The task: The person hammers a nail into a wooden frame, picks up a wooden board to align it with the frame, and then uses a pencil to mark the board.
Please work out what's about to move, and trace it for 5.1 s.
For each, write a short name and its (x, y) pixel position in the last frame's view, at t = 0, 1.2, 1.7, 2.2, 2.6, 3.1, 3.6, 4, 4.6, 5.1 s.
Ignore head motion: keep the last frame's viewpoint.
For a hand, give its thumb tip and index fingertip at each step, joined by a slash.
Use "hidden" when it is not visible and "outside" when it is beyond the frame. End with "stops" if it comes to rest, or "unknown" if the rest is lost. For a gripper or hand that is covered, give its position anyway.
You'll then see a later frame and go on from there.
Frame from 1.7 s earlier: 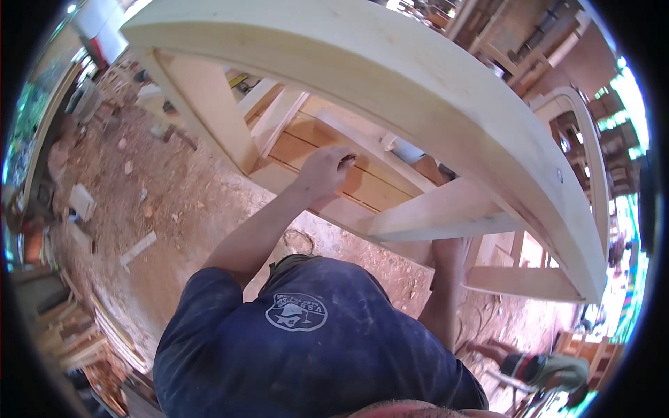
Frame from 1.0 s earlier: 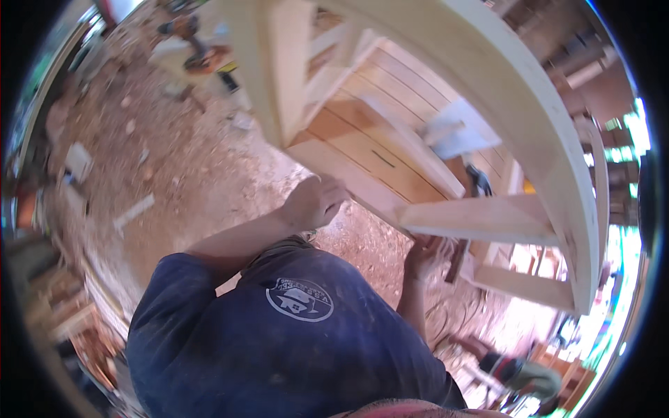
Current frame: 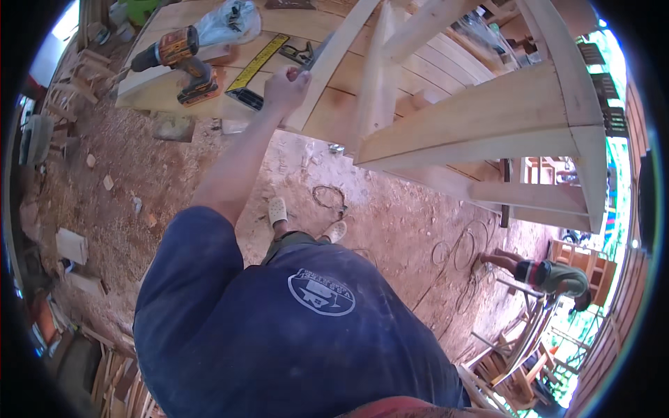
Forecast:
long curved wooden board: (337, 50) (359, 372) (254, 349) (383, 342) (474, 323) (530, 319) (554, 299) (568, 278) (554, 269) (528, 263)
left hand: (310, 77)/(297, 72) (250, 282)/(227, 270) (224, 301)/(219, 291) (251, 254)/(254, 240) (429, 287)/(464, 292) (549, 317)/(561, 268) (555, 304)/(569, 286) (564, 292)/(577, 272) (567, 293)/(579, 272) (558, 291)/(559, 275)
right hand: (372, 295)/(374, 294) (323, 215)/(320, 176) (332, 243)/(342, 208) (447, 301)/(446, 292) (472, 314)/(466, 306) (466, 296)/(459, 288) (480, 298)/(474, 288) (500, 271)/(494, 262) (524, 225)/(516, 224) (521, 206)/(512, 207)

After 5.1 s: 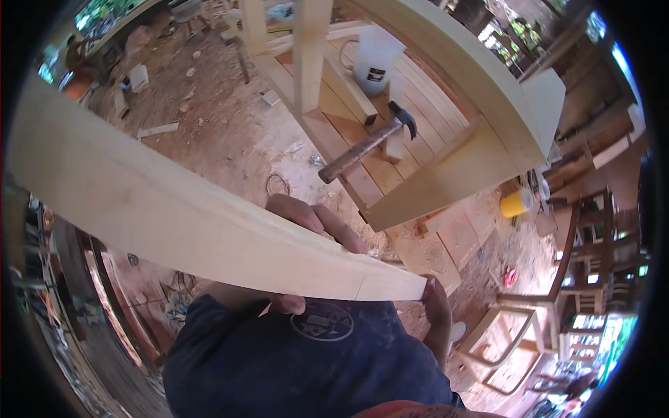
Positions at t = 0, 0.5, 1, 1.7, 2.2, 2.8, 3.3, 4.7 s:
long curved wooden board: (329, 272) (347, 279) (433, 254) (520, 148) (525, 127) (536, 112) (546, 111) (546, 112)
left hand: (285, 311)/(304, 222) (328, 356)/(348, 257) (503, 331)/(500, 212) (635, 162)/(611, 126) (605, 73)/(580, 36) (602, 95)/(552, 50) (603, 94)/(560, 58) (606, 105)/(571, 53)
right hand: (433, 277)/(420, 278) (428, 271)/(419, 269) (446, 291)/(443, 270) (458, 197)/(447, 181) (453, 187)/(437, 175) (513, 170)/(513, 163) (574, 198)/(576, 184) (544, 109)/(535, 110)

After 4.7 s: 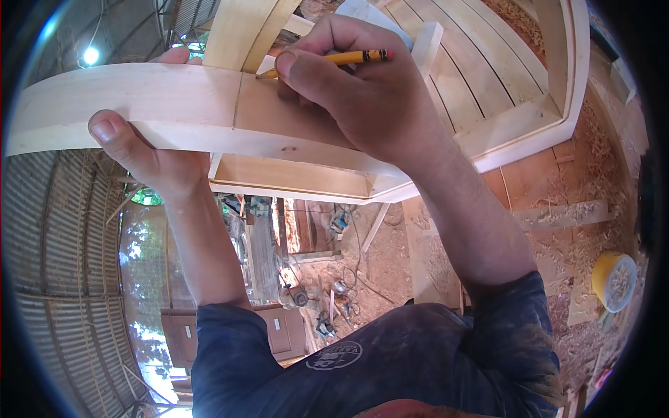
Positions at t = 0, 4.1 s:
long curved wooden board: (235, 110) outside
right hand: (286, 63)/(292, 76) (464, 178)/(473, 152)

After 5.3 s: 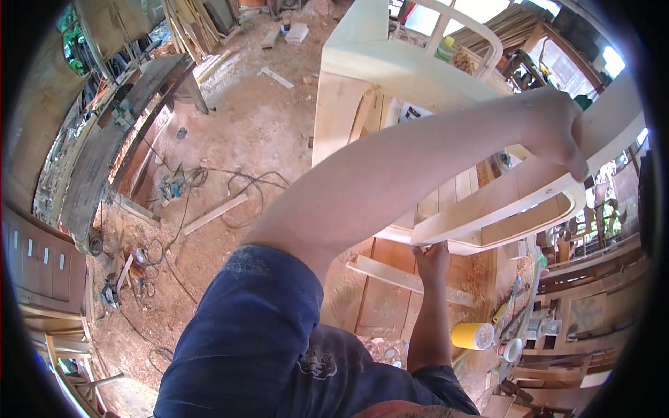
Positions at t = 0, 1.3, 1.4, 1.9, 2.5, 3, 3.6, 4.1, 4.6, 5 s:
long curved wooden board: (528, 183) (388, 152) (301, 137) (183, 202) (146, 177) (179, 140) (257, 47) (362, 43) (390, 59) (402, 64)
left hand: (574, 189)/(564, 154) (453, 243)/(446, 161) (325, 212)/(348, 168) (134, 187)/(154, 180) (111, 168)/(123, 158) (166, 120)/(169, 124) (243, 43)/(245, 43) (293, 48)/(295, 49) (330, 39)/(331, 41) (358, 44)/(359, 45)
right hand: (415, 245)/(426, 230) (363, 328)/(363, 311) (358, 331)/(357, 314) (263, 304)/(277, 287) (225, 217)/(232, 217) (238, 153)/(250, 155) (253, 84)/(267, 82) (326, 44)/(334, 50) (367, 50)/(373, 60) (380, 54)/(386, 63)

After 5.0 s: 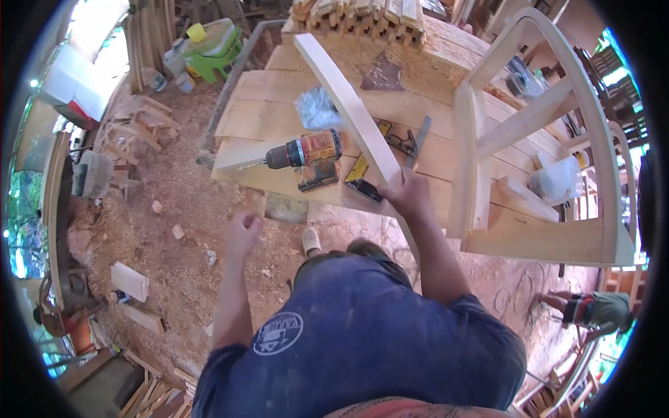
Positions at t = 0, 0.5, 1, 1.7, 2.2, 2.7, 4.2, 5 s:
long curved wooden board: (371, 141) (364, 103) (365, 95) (389, 117) (389, 117) (389, 117) hidden hidden
short wooden board: (261, 157) (281, 149) (220, 211) (226, 222) (370, 326) (481, 375) (565, 320) (595, 304)
yellow pencil: hidden hidden hidden (316, 253) (433, 323) (477, 384) (529, 337) hidden
left hand: (259, 220)/(256, 215) (267, 169)/(266, 144) (232, 247)/(222, 251) (205, 195)/(220, 191) (318, 285)/(334, 261) (472, 345)/(472, 337) (584, 316)/(583, 301) (575, 304)/(573, 300)
right hand: (383, 190)/(399, 180) (379, 126)/(389, 116) (387, 106)/(391, 104) (288, 275)/(295, 242) (408, 330)/(417, 311) (473, 382)/(487, 367) (523, 339)/(522, 337) (588, 307)/(588, 303)

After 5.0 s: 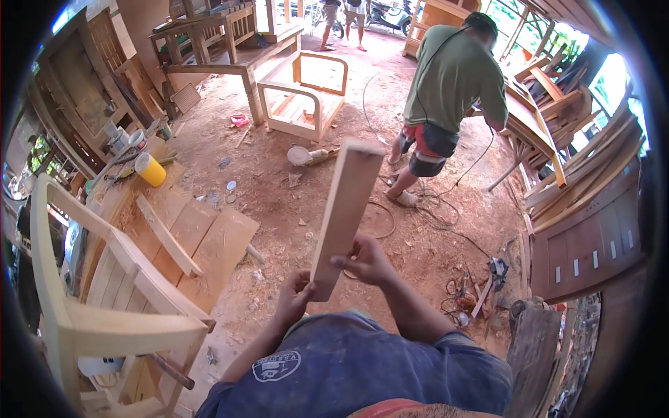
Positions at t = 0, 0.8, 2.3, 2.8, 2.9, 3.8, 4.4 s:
short wooden board: (343, 219) (279, 163) (214, 148) (234, 141) (235, 140) (220, 148) (214, 135)
left hand: (314, 282)/(314, 272) (274, 229)/(282, 229) (255, 192)/(252, 184) (259, 193)/(258, 199) (261, 193)/(259, 197) (253, 197)/(252, 194) (247, 186)/(246, 187)
right hand: (329, 262)/(328, 245) (297, 173)/(285, 162) (243, 149)/(228, 143) (258, 143)/(244, 135) (260, 142)/(245, 134) (253, 142)/(237, 136) (246, 131)/(233, 126)

